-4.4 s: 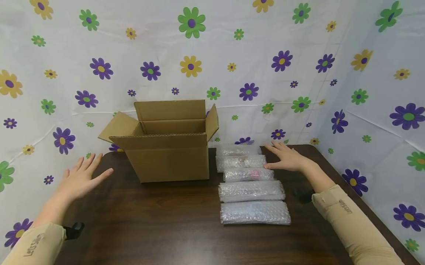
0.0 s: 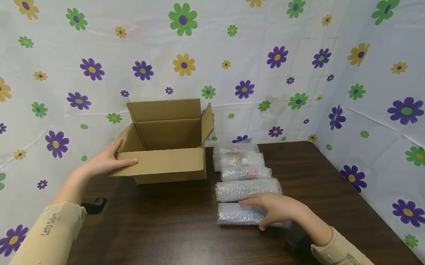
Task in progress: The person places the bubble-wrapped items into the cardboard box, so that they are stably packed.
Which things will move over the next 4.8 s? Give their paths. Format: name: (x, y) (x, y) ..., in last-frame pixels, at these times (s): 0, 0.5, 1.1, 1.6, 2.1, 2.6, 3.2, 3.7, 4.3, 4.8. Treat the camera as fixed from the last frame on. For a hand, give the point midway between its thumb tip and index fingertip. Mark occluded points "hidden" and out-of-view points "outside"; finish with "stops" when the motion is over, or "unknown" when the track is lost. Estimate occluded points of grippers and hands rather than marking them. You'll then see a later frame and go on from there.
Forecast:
long bluish bubble-wrapped item: (254, 214) (255, 204) (259, 181) (254, 170) (236, 152) (206, 138) (180, 128) (167, 128) (162, 133) (163, 137)
right hand: (250, 218) (252, 206) (255, 182) (249, 171) (230, 153) (204, 137) (176, 128) (162, 127) (156, 133) (157, 136)

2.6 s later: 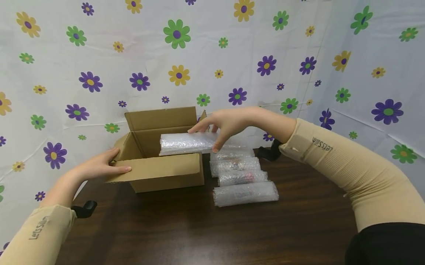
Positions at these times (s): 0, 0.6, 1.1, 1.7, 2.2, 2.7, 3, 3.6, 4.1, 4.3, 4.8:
long bluish bubble-wrapped item: (202, 143) (177, 135) (164, 135) (159, 141) (161, 144) (161, 147) hidden hidden hidden hidden hidden
right hand: (199, 143) (172, 135) (159, 135) (153, 141) (154, 144) (156, 146) (156, 147) (160, 142) (192, 150) (211, 155) (237, 181)

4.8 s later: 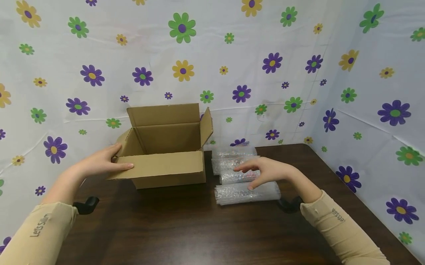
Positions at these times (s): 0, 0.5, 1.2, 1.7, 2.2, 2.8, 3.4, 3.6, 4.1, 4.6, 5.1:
long whitish bubble-wrapped item: (248, 193) (248, 193) (248, 192) (247, 193) (247, 194) (247, 194) (248, 193) (248, 192) (250, 182) (251, 168) (249, 148)
right hand: (241, 180) (245, 187) (246, 192) (244, 195) (243, 196) (243, 197) (244, 195) (244, 194) (246, 184) (247, 168) (245, 146)

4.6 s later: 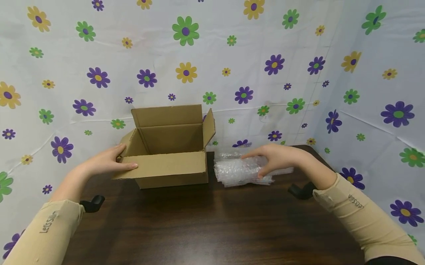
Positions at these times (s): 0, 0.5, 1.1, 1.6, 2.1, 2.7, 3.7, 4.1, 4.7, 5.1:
long whitish bubble-wrapped item: (253, 169) (251, 148) (235, 111) (207, 114) (192, 111) (175, 116) (170, 126) (169, 129) stops
right hand: (249, 168) (247, 147) (230, 109) (202, 112) (185, 109) (169, 115) (161, 125) (162, 127) (164, 127) (165, 130)

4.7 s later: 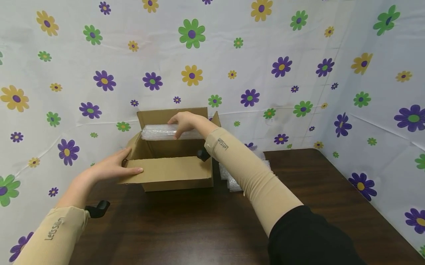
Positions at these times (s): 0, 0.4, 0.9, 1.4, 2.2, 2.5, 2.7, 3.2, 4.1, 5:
long whitish bubble-wrapped item: (175, 132) (176, 135) (185, 155) hidden hidden hidden hidden hidden hidden hidden
small pink bubble-wrapped item: (236, 184) (236, 184) (236, 184) (236, 184) (236, 184) (236, 184) (236, 184) (236, 184) (253, 182) (253, 183)
right hand: (169, 131) (171, 133) (173, 132) (174, 132) (192, 132) (218, 143) (230, 154) (248, 174) (246, 181) (246, 183)

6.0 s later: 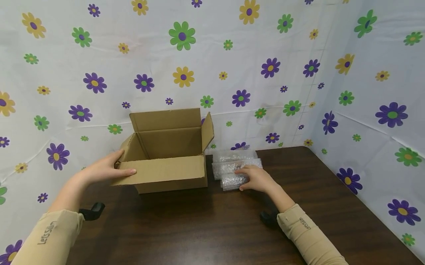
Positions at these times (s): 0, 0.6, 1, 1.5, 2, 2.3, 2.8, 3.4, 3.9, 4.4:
small pink bubble-wrapped item: (246, 181) (248, 177) (250, 173) (252, 164) (256, 156) (259, 147) (254, 135) (243, 119) (233, 108) (218, 105)
right hand: (237, 183) (240, 178) (241, 175) (244, 165) (247, 155) (249, 146) (245, 133) (237, 117) (223, 105) (207, 102)

